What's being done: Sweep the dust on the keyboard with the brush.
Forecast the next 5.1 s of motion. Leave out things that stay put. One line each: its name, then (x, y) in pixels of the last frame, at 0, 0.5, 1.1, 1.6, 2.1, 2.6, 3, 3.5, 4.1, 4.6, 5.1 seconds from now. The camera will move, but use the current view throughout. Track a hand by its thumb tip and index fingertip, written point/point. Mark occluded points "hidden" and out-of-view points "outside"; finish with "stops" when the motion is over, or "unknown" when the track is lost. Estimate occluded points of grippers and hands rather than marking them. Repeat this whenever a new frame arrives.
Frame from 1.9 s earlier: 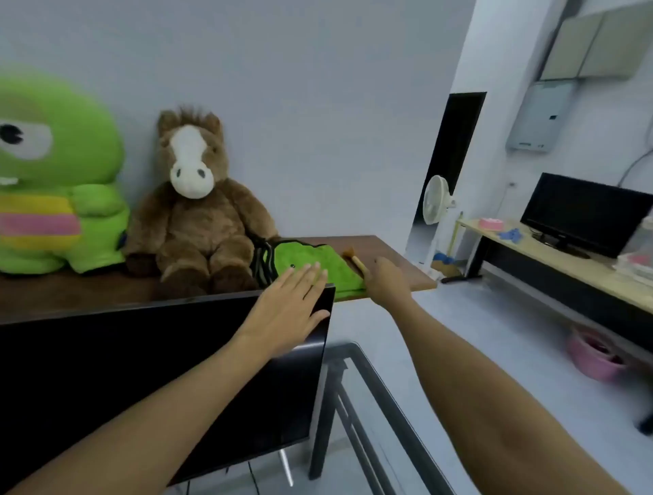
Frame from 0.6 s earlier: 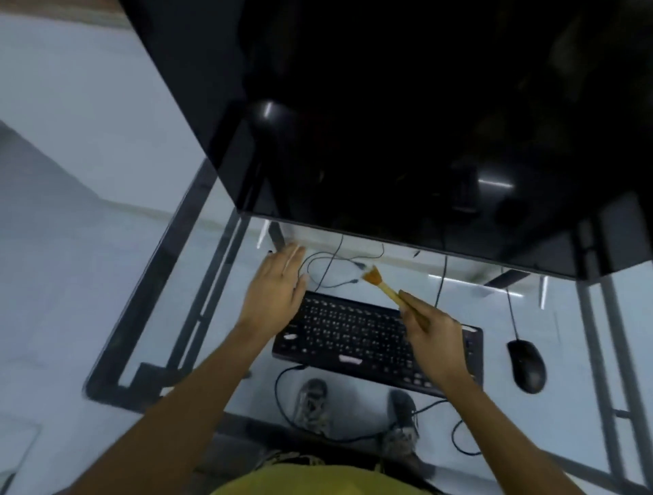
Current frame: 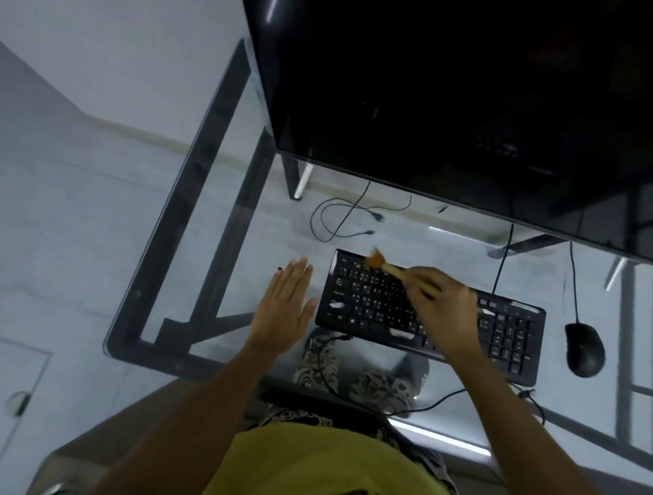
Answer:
small yellow-handled brush: (398, 274) (394, 282) (363, 338) (371, 335) (368, 296) (398, 271) (387, 320) (400, 318) (414, 276) (439, 310) (437, 321)
left hand: (314, 296)/(307, 266) (318, 299)/(307, 266) (313, 297)/(308, 265) (312, 297)/(307, 266) (314, 299)/(308, 267) (315, 298)/(308, 266) (315, 299)/(307, 267) (315, 299)/(308, 267) (313, 299)/(308, 266) (376, 312)/(384, 284) (391, 316)/(397, 282)
right hand: (409, 280)/(406, 273) (403, 285)/(395, 276) (375, 344)/(360, 331) (377, 341)/(367, 329) (371, 298)/(362, 286) (406, 274)/(398, 263) (388, 318)/(376, 320) (409, 323)/(394, 314) (418, 283)/(406, 268) (455, 318)/(440, 305) (453, 326)/(437, 314)

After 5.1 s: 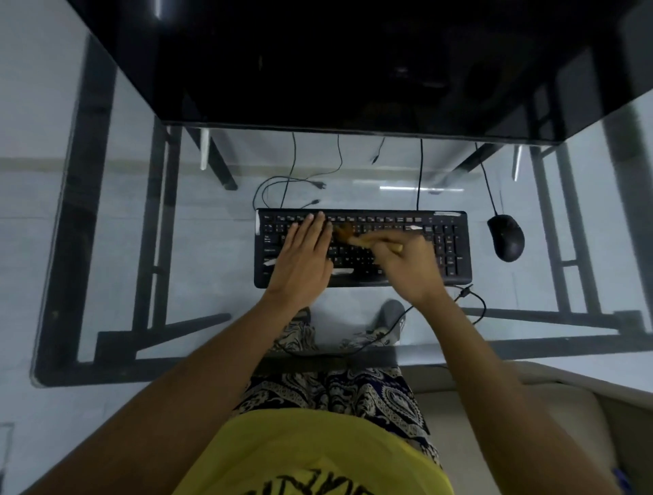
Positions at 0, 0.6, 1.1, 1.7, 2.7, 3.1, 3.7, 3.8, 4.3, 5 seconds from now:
small yellow-handled brush: (364, 242) (403, 296) (412, 226) (476, 282) (488, 283) (479, 263) (511, 248) (487, 259) (510, 233) (509, 240)
left hand: (328, 255)/(326, 223) (332, 251)/(327, 223) (344, 253)/(340, 227) (377, 254)/(371, 226) (391, 265)/(383, 239) (390, 275)/(382, 251) (382, 273)/(381, 252) (392, 269)/(382, 253) (406, 266)/(387, 252) (405, 278)/(389, 257)
right hand: (379, 242)/(362, 236) (400, 288)/(393, 298) (413, 239)/(400, 239) (475, 288)/(465, 286) (489, 299)/(481, 294) (472, 278)/(463, 273) (505, 262)/(495, 258) (489, 272)/(479, 272) (513, 248)/(507, 247) (518, 257)/(508, 261)

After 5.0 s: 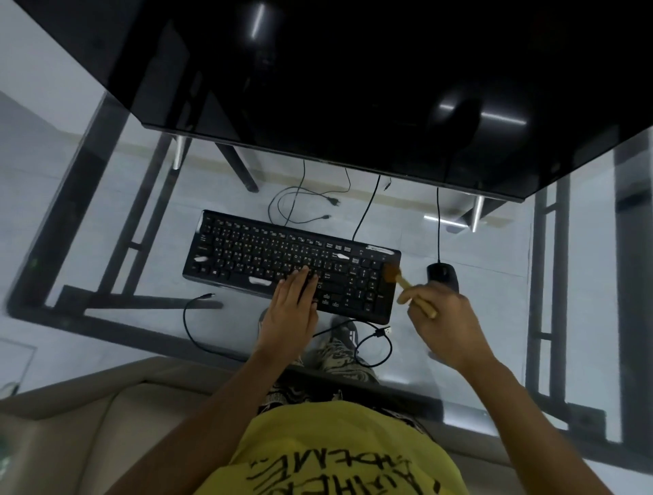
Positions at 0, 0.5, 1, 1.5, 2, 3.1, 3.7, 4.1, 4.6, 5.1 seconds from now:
small yellow-handled brush: (408, 289) (386, 306) (384, 309) (360, 267) (338, 233) (200, 251) (172, 237) (179, 220) (238, 212) (252, 275)
left hand: (313, 303)/(310, 280) (314, 303)/(311, 280) (313, 306)/(310, 282) (305, 303)/(302, 279) (241, 273)/(233, 248) (169, 260)/(178, 244) (181, 256)/(184, 238) (180, 258)/(186, 236) (182, 257)/(188, 234) (235, 262)/(245, 237)
right hand: (414, 308)/(400, 309) (390, 317)/(382, 321) (379, 309)/(376, 325) (363, 259)/(357, 271) (354, 232)/(350, 222) (239, 255)/(237, 249) (201, 238)/(195, 235) (207, 223)/(202, 221) (284, 217)/(284, 213) (289, 278)/(272, 282)

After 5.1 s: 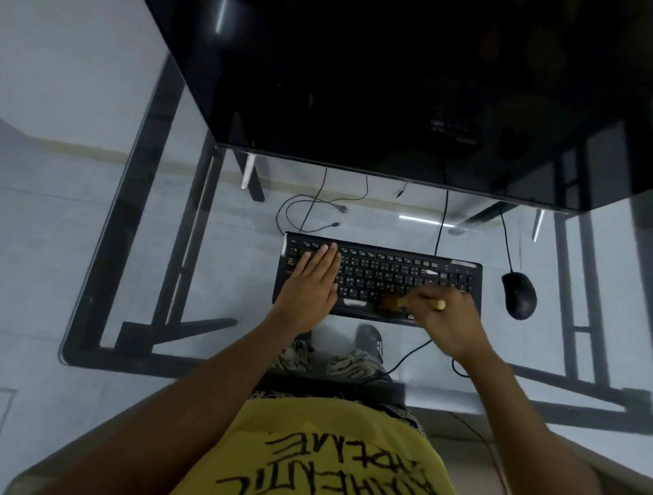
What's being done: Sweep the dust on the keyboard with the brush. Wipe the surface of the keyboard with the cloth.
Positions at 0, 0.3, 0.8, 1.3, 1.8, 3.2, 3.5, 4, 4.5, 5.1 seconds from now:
small yellow-handled brush: (410, 303) (432, 316) (493, 341) (642, 357) (617, 361) hidden (539, 346) stops
green cloth with black trim: hidden hidden hidden hidden hidden outside hidden (471, 293) (391, 275) (376, 267)
left hand: (335, 285)/(333, 258) (348, 283)/(349, 251) (413, 293)/(409, 261) (568, 334)/(564, 300) (600, 341)/(608, 311) outside outside (337, 220)/(310, 194) (281, 242)/(272, 229) (305, 306)/(279, 253)
right hand: (413, 299)/(401, 305) (427, 317)/(411, 316) (479, 347)/(465, 334) (578, 375)/(582, 353) (569, 382)/(582, 347) unknown

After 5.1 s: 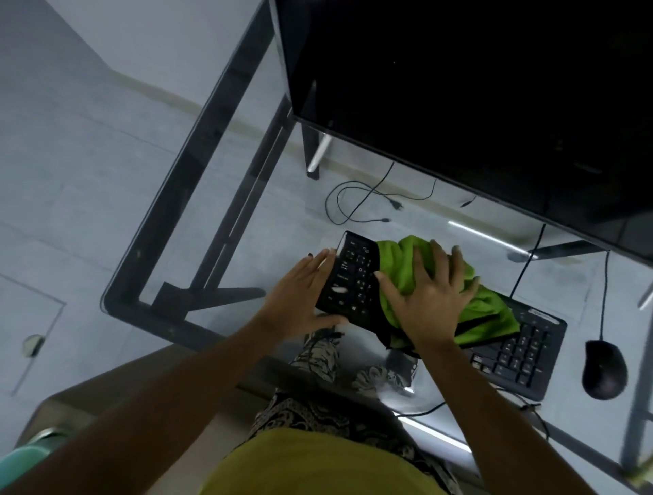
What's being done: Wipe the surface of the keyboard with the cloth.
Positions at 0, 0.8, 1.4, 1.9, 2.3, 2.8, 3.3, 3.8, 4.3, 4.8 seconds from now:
green cloth with black trim: (437, 296) (400, 261) (392, 261) (386, 271) (392, 295) (409, 302) (440, 319) (462, 325) (449, 299) (419, 287)
left hand: (346, 317)/(330, 252) (336, 289)/(328, 254) (337, 288)/(329, 252) (335, 288)/(327, 253) (339, 291)/(328, 252) (340, 294)/(326, 250) (338, 292)/(334, 253) (338, 295)/(334, 255) (339, 296)/(333, 256) (341, 302)/(339, 257)
right hand: (384, 272)/(415, 254) (365, 244)/(366, 214) (367, 249)/(359, 219) (358, 255)/(355, 226) (364, 291)/(347, 260) (385, 303)/(362, 275) (413, 318)/(389, 290) (438, 312)/(427, 280) (429, 265)/(446, 248) (398, 259)/(410, 224)

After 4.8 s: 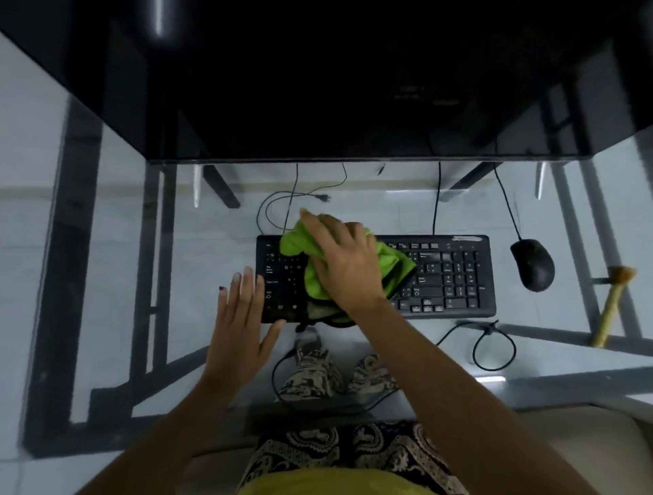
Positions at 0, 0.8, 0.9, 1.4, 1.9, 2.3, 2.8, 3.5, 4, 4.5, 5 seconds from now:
green cloth with black trim: (345, 268) (447, 270) (402, 270) (365, 277) (394, 275) (458, 272) (376, 281) (348, 297) (374, 294) (349, 308) (370, 305)
left hand: (282, 317)/(260, 275) (312, 312)/(311, 279) (312, 312)/(308, 279) (312, 310)/(310, 283) (312, 312)/(308, 280) (313, 312)/(309, 280) (316, 312)/(314, 281) (277, 313)/(263, 264) (268, 318)/(264, 277) (231, 323)/(255, 299) (240, 325)/(255, 299)
right hand: (315, 251)/(309, 214) (430, 240)/(439, 219) (374, 243)/(380, 220) (339, 256)/(337, 232) (362, 247)/(372, 228) (445, 232)/(456, 235) (339, 256)/(352, 237) (312, 292)/(314, 264) (335, 287)/(334, 261) (317, 326)/(298, 304) (342, 327)/(322, 307)

